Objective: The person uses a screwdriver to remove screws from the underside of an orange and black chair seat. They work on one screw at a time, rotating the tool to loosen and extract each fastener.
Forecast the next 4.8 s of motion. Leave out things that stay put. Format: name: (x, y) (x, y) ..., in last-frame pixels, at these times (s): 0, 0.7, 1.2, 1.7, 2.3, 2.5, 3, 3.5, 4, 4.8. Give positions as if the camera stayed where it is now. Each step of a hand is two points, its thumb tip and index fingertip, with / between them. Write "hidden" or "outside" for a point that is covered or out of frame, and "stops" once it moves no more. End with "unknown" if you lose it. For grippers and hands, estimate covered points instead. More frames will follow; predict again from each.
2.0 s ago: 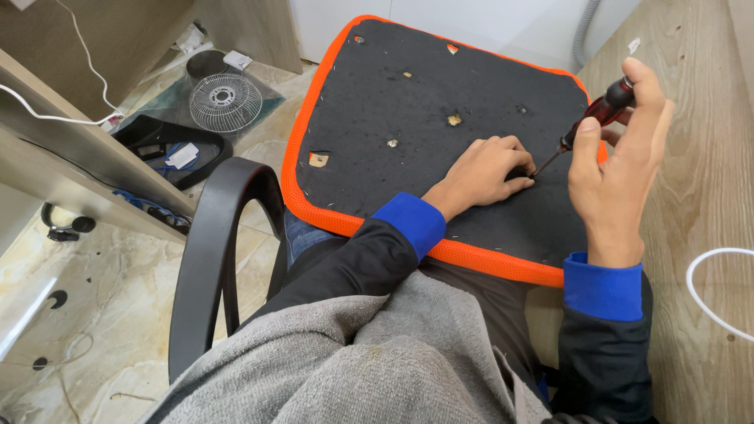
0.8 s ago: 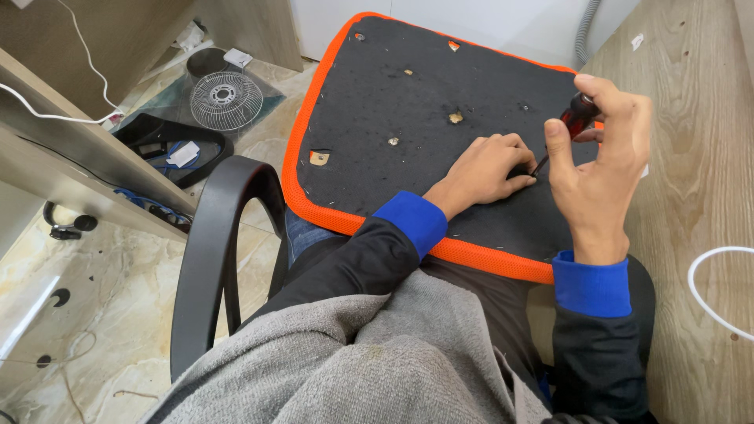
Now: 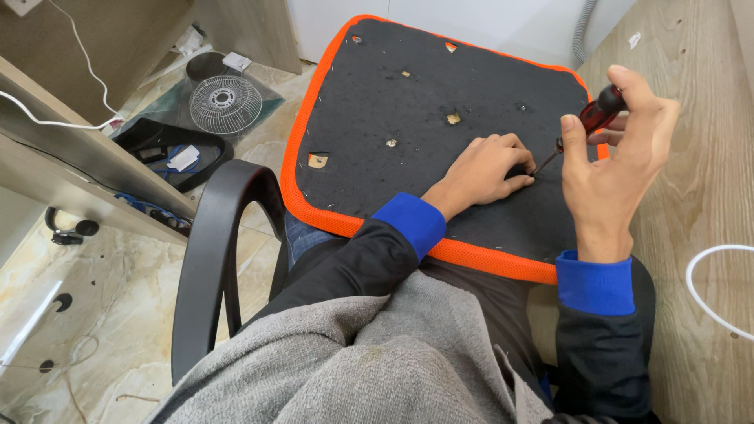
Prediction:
red and black screwdriver: (582, 126) (578, 123) (577, 125) (564, 126) (587, 128) (586, 123) (586, 124) (591, 124) (585, 127) (584, 126)
right hand: (571, 117)/(613, 75) (586, 121)/(610, 75) (585, 116)/(614, 75) (569, 121)/(591, 78) (590, 113)/(630, 76) (597, 116)/(627, 73) (596, 116)/(626, 72) (598, 109)/(641, 69) (583, 112)/(624, 75) (589, 114)/(627, 61)

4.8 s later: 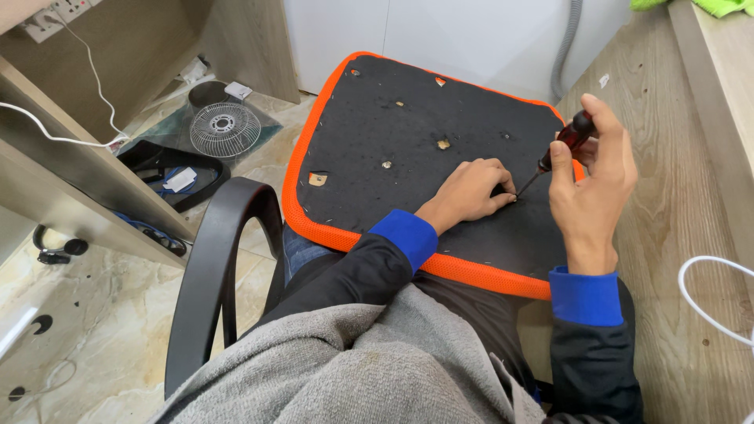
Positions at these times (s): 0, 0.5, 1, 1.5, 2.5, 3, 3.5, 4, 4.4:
right hand: (561, 141)/(590, 97) (557, 135)/(584, 96) (563, 133)/(589, 87) (575, 132)/(612, 84) (570, 139)/(600, 94) (562, 140)/(594, 90) (555, 142)/(587, 96) stops

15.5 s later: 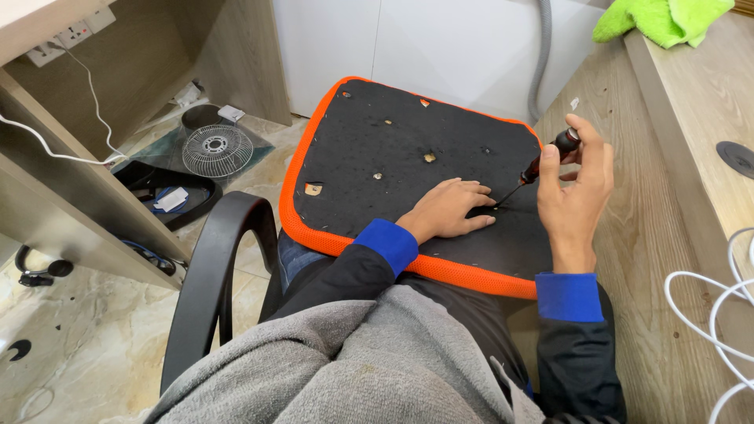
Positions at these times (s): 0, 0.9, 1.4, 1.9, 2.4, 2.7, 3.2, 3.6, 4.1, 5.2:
red and black screwdriver: (538, 166) (543, 167) (544, 165) (540, 163) (541, 162) (540, 163) (544, 164) (556, 159) (528, 166) (546, 164)
left hand: (489, 221)/(491, 202) (487, 212)/(475, 184) (486, 208)/(472, 178) (473, 202)/(458, 169) (444, 184)/(421, 150) (435, 195)/(422, 161) (433, 196)/(430, 171) (434, 198)/(431, 173) (434, 199)/(431, 175) (521, 203)/(508, 171)
right hand: (546, 147)/(570, 116) (550, 152)/(584, 119) (544, 153)/(585, 121) (546, 153)/(582, 117) (548, 155)/(581, 116) (546, 155)/(579, 117) (545, 152)/(583, 124) (560, 156)/(615, 131) (527, 171)/(553, 154) (546, 169)/(582, 158)

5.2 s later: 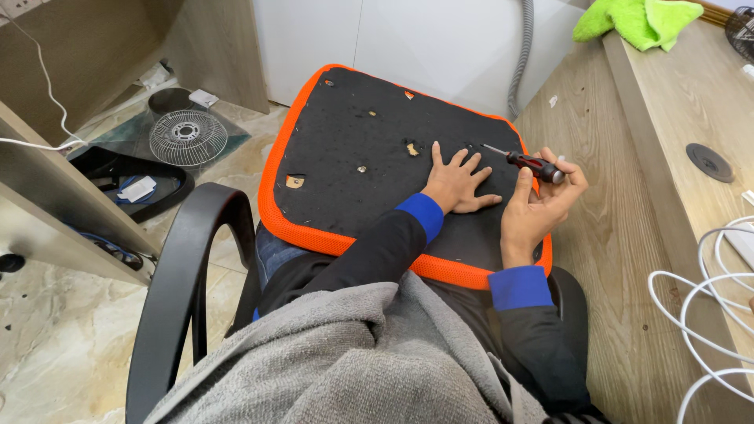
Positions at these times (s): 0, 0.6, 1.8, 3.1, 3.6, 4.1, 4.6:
red and black screwdriver: (525, 163) (529, 169) (451, 184) (439, 188) (435, 189) (430, 188) (425, 195)
left hand: (499, 201)/(487, 168) (476, 214)/(471, 178) (385, 241)/(392, 230) (390, 239)/(396, 233) (391, 238)/(396, 233) (379, 276)/(402, 222) (381, 221)/(390, 197)
right hand: (525, 167)/(560, 157) (535, 170)/(578, 156) (461, 176)/(482, 133) (446, 185)/(463, 136) (438, 191)/(455, 139) (442, 188)/(450, 143) (432, 200)/(438, 152)

